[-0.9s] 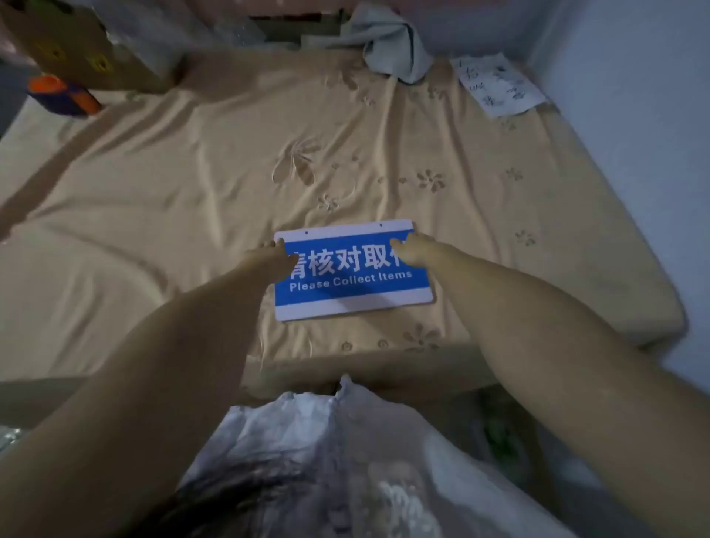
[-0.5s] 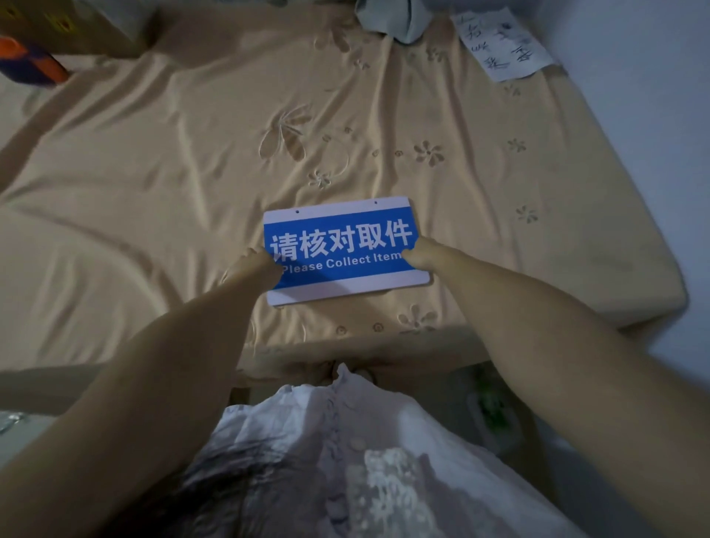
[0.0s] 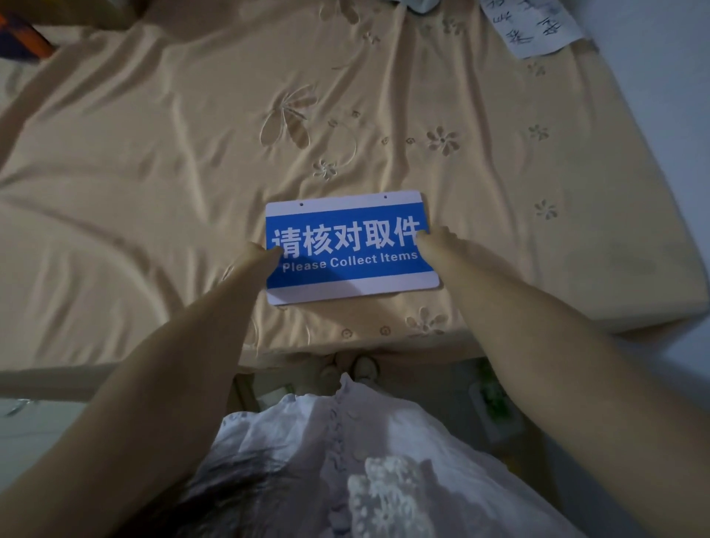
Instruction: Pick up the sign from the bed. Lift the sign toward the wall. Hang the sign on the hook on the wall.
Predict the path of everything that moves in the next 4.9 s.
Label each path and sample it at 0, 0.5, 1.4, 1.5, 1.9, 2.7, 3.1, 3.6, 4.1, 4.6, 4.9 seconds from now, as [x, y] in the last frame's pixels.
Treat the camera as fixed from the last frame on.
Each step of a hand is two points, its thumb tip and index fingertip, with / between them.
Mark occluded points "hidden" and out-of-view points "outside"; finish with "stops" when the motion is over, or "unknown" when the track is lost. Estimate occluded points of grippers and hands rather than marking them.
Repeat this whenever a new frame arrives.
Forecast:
blue and white sign: [351, 246] [344, 202] outside outside outside outside hidden hidden hidden hidden hidden
left hand: [278, 249]/[264, 256] [271, 194]/[258, 201] outside outside outside unknown
right hand: [423, 231]/[429, 240] [429, 192]/[427, 196] outside outside outside unknown

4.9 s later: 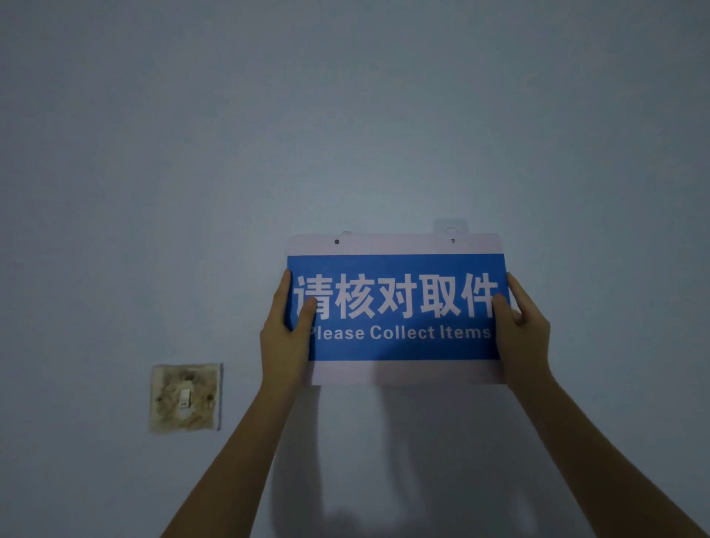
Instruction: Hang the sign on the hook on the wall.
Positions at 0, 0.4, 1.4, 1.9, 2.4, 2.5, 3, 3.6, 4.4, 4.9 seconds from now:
blue and white sign: [398, 308] [410, 319] [411, 318] [411, 314] [410, 321] [410, 320] [404, 318] [397, 314] stops
left hand: [310, 300]/[285, 269] [322, 308]/[296, 277] [323, 303]/[297, 270] [321, 297]/[295, 265] [322, 309]/[295, 278] [324, 311]/[297, 279] [326, 313]/[297, 282] [334, 357]/[292, 301] [390, 391]/[387, 355] [329, 415]/[312, 378]
right hand: [502, 296]/[500, 276] [513, 310]/[519, 285] [514, 308]/[521, 283] [517, 300]/[520, 277] [515, 309]/[516, 284] [518, 301]/[516, 278] [506, 299]/[498, 280] [479, 323]/[497, 293] [432, 378]/[420, 343] [484, 399]/[476, 362]

